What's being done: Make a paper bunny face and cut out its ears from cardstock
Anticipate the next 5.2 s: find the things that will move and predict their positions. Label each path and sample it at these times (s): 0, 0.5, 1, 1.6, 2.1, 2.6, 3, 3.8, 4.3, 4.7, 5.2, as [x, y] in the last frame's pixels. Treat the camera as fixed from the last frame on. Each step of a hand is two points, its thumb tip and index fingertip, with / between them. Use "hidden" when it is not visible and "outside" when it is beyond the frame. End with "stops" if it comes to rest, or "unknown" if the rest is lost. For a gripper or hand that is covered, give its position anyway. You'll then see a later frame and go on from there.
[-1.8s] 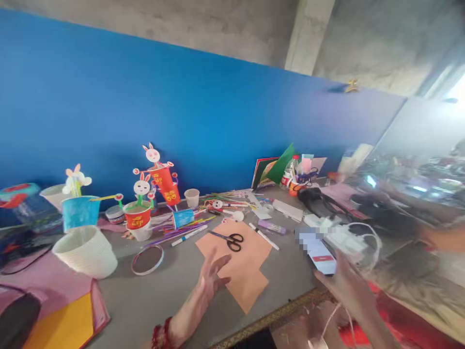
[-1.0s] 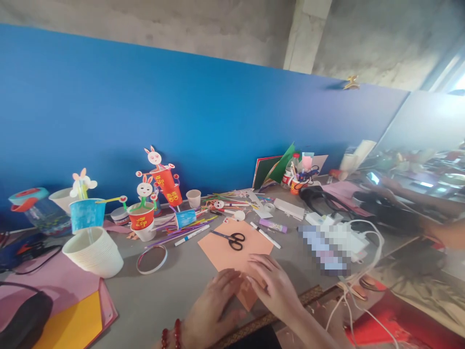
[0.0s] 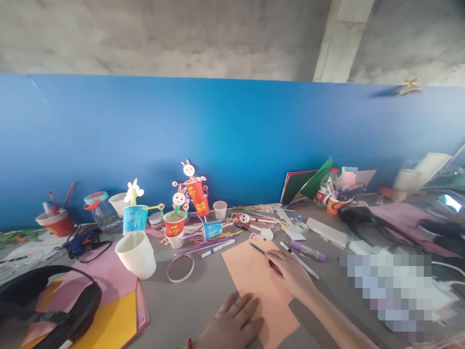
black scissors: [267, 256] [281, 259] stops
blue paper cup with purple straws: [212, 230] [212, 230] [212, 230] [212, 230] [212, 230] [212, 230] [212, 230] [231, 244] [234, 262] [228, 274] [225, 276]
left hand: [252, 342]/[266, 321] outside/[271, 315] [240, 303]/[246, 303] [236, 290]/[240, 296] [233, 295]/[237, 296] [226, 274]/[218, 297] [204, 238]/[201, 234] [218, 244]/[225, 241] [221, 253]/[215, 237] [224, 261]/[221, 244] [219, 262]/[219, 248]
right hand: [274, 265]/[264, 256] [259, 269]/[252, 267] [237, 272]/[232, 267] [243, 251]/[241, 253] [246, 249]/[247, 258] [242, 256]/[243, 262] [243, 257]/[242, 263] [254, 233]/[252, 240] [237, 255]/[231, 250] [247, 252]/[238, 252] [241, 262]/[242, 262]

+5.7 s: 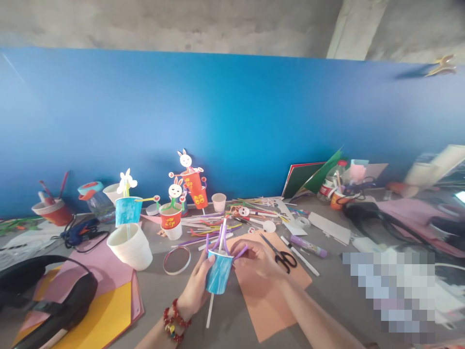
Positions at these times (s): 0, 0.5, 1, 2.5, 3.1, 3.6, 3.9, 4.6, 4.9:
blue paper cup with purple straws: [219, 271] [218, 274] [222, 279] [212, 268] [202, 268] [202, 260] [200, 264] stops
white paper circle: [269, 226] [269, 226] [269, 226] [265, 225] [265, 227] [249, 243] [239, 263] [240, 265] [242, 267]
left hand: [213, 254]/[220, 246] [216, 255]/[215, 243] [218, 261]/[218, 247] [213, 251]/[208, 243] [204, 251]/[194, 232] [210, 252]/[213, 242] [235, 264]/[240, 264] [238, 262]/[237, 269] [237, 262]/[237, 273]
right hand: [234, 259]/[236, 260] [234, 263]/[236, 259] [238, 267]/[238, 264] [270, 228]/[266, 219] [271, 223]/[269, 224] [264, 253]/[254, 253] [254, 272]/[242, 272] [248, 262]/[245, 257] [250, 260]/[246, 260]

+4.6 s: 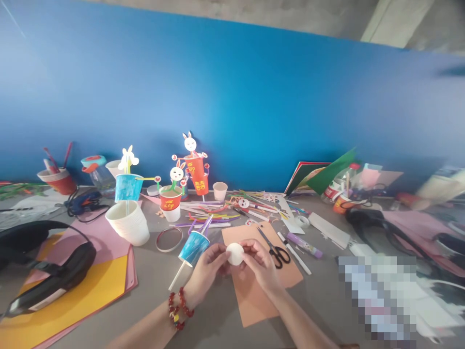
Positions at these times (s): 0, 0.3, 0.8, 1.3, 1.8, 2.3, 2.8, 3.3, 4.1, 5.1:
white paper circle: [235, 254] [236, 256] [234, 262] [234, 255] [233, 262] [244, 255] [243, 258] [241, 257] [236, 257] [236, 254]
left hand: [232, 251]/[230, 257] [231, 251]/[230, 261] [233, 257]/[232, 267] [232, 257]/[232, 262] [230, 257]/[230, 250] [232, 272]/[240, 264] [233, 283]/[244, 268] [232, 280]/[240, 266] [238, 290]/[239, 261] [232, 288]/[239, 263]
right hand: [242, 252]/[240, 247] [244, 251]/[240, 250] [242, 257]/[240, 258] [242, 250]/[240, 257] [242, 258]/[238, 257] [250, 251]/[247, 249] [250, 261]/[244, 255] [247, 260]/[242, 254] [243, 259]/[239, 256] [242, 199]/[244, 197]

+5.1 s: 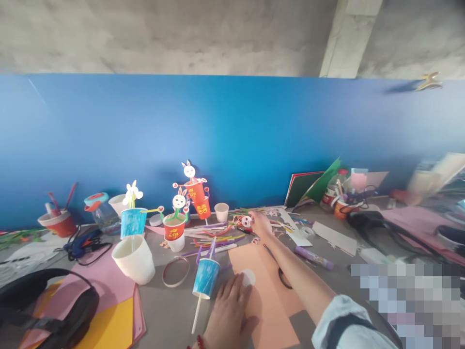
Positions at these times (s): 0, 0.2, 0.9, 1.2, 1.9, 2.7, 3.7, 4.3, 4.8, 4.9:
paper bunny face: [246, 222] [254, 218] [255, 240] [244, 269] [240, 289] [258, 228] hidden hidden hidden hidden
black headset: [44, 308] [44, 308] [44, 308] [44, 308] [44, 308] [44, 308] [44, 308] [44, 308] outside outside
left hand: [249, 320]/[253, 288] [248, 318]/[252, 288] [247, 300]/[251, 280] [244, 288]/[244, 273] [240, 281]/[239, 293] [246, 289]/[249, 289] [235, 294]/[241, 293] outside/[47, 344] outside outside
right hand: [246, 218]/[248, 214] [255, 215]/[257, 215] [258, 241]/[260, 241] [249, 268]/[252, 269] [244, 287]/[250, 288] [259, 224]/[265, 232] [251, 285]/[244, 281] [166, 332]/[159, 328] outside/[119, 330] outside/[119, 330]

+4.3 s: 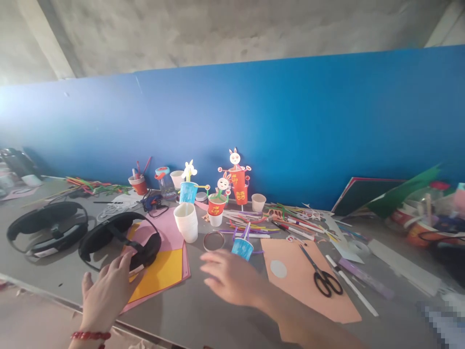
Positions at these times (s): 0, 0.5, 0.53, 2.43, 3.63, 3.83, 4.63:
blue paper cup with purple straws: [242, 249] [242, 249] [242, 249] [262, 251] [240, 239] stops
pink cardstock sheet: [166, 232] [163, 231] [163, 232] outside [303, 265] [288, 280] [283, 281]
black headset: [120, 242] [110, 243] [109, 242] [130, 237] stops
left hand: [137, 268]/[136, 255] [122, 263]/[123, 256] [120, 262]/[120, 255] [264, 264]/[278, 258] [278, 277]/[287, 276] [276, 315]/[281, 307] [262, 306]/[265, 312]
right hand: [208, 277]/[203, 272] [164, 273]/[172, 265] [164, 273]/[172, 264] outside [361, 341]/[333, 321] outside [314, 324]/[310, 332]

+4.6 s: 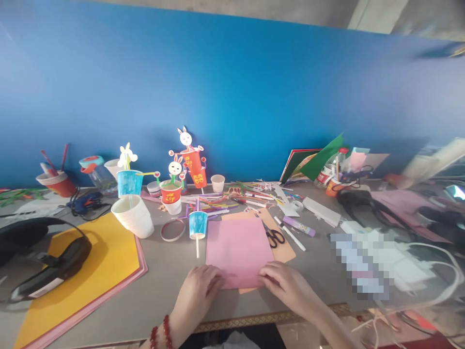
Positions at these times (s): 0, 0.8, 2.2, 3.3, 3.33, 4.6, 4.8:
left hand: [222, 278]/[225, 282] [215, 282]/[220, 283] [253, 346]/[242, 292] [203, 335]/[211, 296] [203, 335]/[210, 296] [200, 319]/[210, 295] [204, 307]/[211, 285]
right hand: [263, 277]/[260, 284] [253, 280]/[252, 282] [256, 282]/[252, 282] [292, 306]/[280, 286] [292, 305]/[280, 286] [234, 290]/[228, 290] [234, 290]/[227, 290]

